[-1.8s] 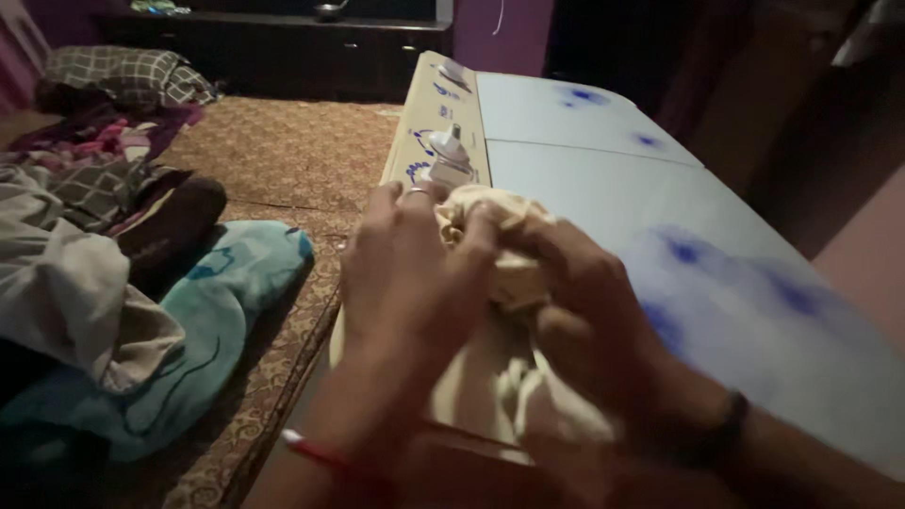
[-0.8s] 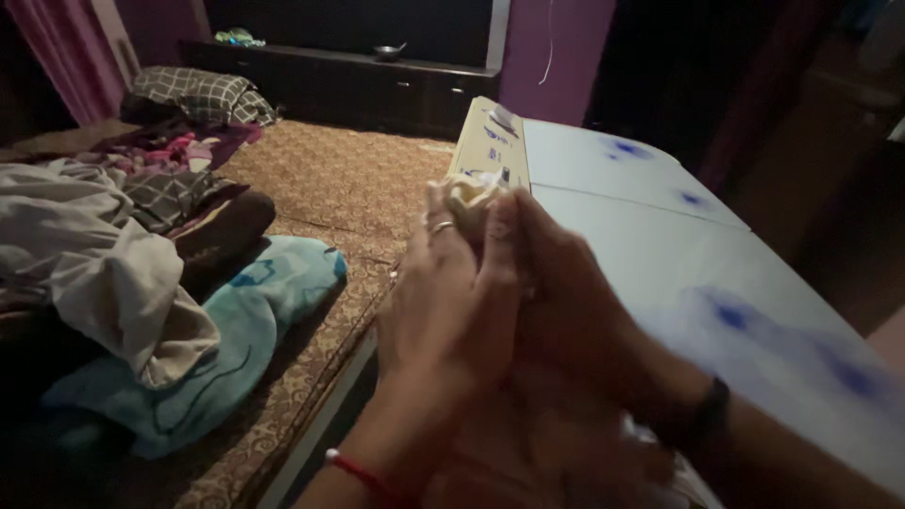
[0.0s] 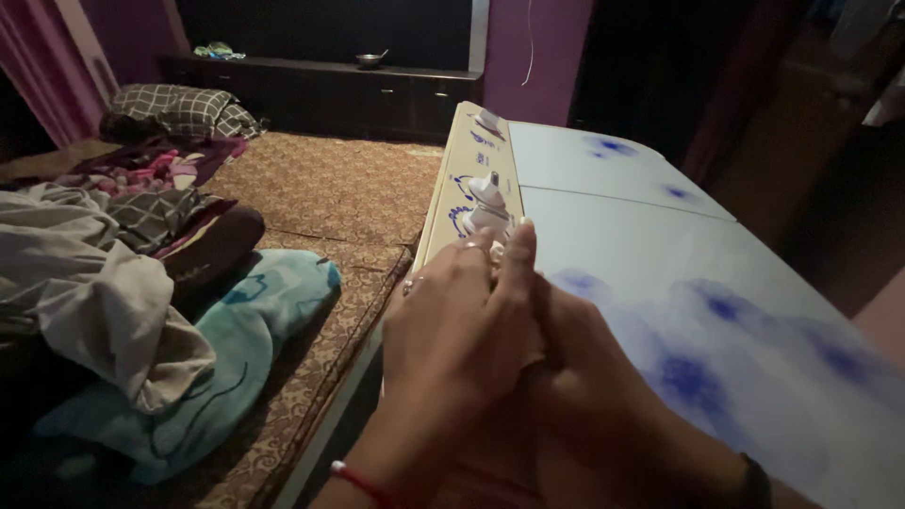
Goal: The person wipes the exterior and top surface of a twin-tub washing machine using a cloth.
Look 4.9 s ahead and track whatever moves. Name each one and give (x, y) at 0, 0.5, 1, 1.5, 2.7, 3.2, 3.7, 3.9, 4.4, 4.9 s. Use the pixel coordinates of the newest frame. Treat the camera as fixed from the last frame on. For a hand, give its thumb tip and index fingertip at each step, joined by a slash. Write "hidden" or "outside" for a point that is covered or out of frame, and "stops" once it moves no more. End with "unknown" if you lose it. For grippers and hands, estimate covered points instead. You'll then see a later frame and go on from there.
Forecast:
cream cleaning cloth: (530, 305) (536, 290) (586, 343) (686, 341) (639, 281) (753, 332) (645, 351) (632, 355) (629, 366) (622, 367)
left hand: (510, 230)/(483, 281) (537, 266)/(486, 297) (551, 305)/(482, 331) (657, 366)/(595, 300) (629, 319)/(618, 273) (767, 391)/(743, 313) (643, 372)/(612, 358) (634, 366)/(599, 361) (644, 395)/(602, 367) (639, 403)/(599, 363)
right hand: (503, 344)/(469, 303) (545, 375)/(508, 310) (589, 388)/(578, 323) (685, 370)/(676, 304) (723, 358)/(698, 321) (715, 367)/(686, 314) (722, 376)/(684, 326) (717, 378)/(684, 328) (732, 386)/(700, 336) (682, 364)/(659, 295)

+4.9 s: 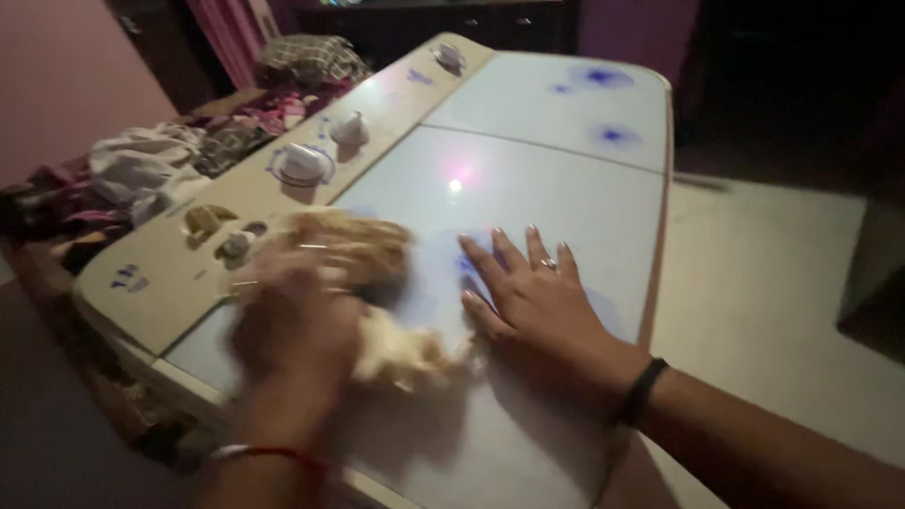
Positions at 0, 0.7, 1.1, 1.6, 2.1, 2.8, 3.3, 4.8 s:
cream cleaning cloth: (361, 283) (455, 288) (375, 291) (428, 284) (431, 284) (424, 259) (424, 251) (405, 257)
left hand: (359, 312)/(339, 275) (430, 317)/(414, 282) (380, 308)/(363, 266) (413, 295)/(406, 267) (416, 310)/(402, 283) (402, 275)/(408, 257) (411, 248)/(407, 228) (411, 273)/(405, 241)
right hand: (476, 300)/(476, 232) (457, 304)/(452, 223) (483, 294)/(460, 217) (494, 293)/(466, 236) (492, 294)/(467, 248) (480, 268)/(491, 226) (459, 280)/(480, 231) (491, 244)/(522, 226)

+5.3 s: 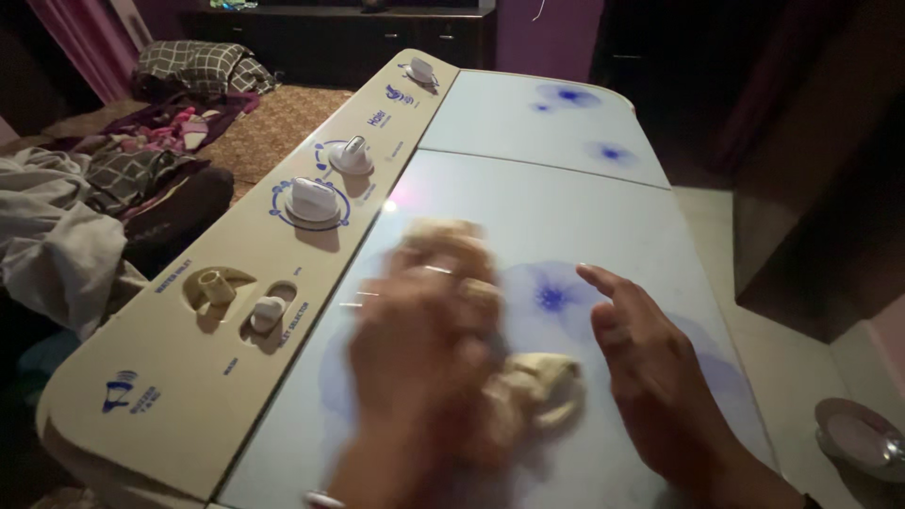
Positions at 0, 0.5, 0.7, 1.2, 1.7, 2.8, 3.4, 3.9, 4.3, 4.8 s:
cream cleaning cloth: (470, 322) (509, 319) (532, 331) (458, 331) (425, 343) (515, 332) (502, 240) (460, 245) (501, 258) (595, 299)
left hand: (473, 331)/(462, 279) (499, 345)/(490, 279) (500, 352)/(480, 278) (461, 330)/(455, 287) (424, 328)/(410, 286) (508, 349)/(503, 284) (509, 308)/(497, 249) (470, 331)/(462, 249) (508, 328)/(527, 280) (555, 417)/(566, 309)
right hand: (603, 298)/(586, 273) (618, 298)/(591, 283) (626, 295)/(587, 283) (643, 287)/(601, 275) (637, 290)/(604, 278) (644, 307)/(592, 291) (520, 303)/(541, 248) (490, 304)/(497, 243) (637, 339)/(639, 274) (640, 432)/(644, 330)

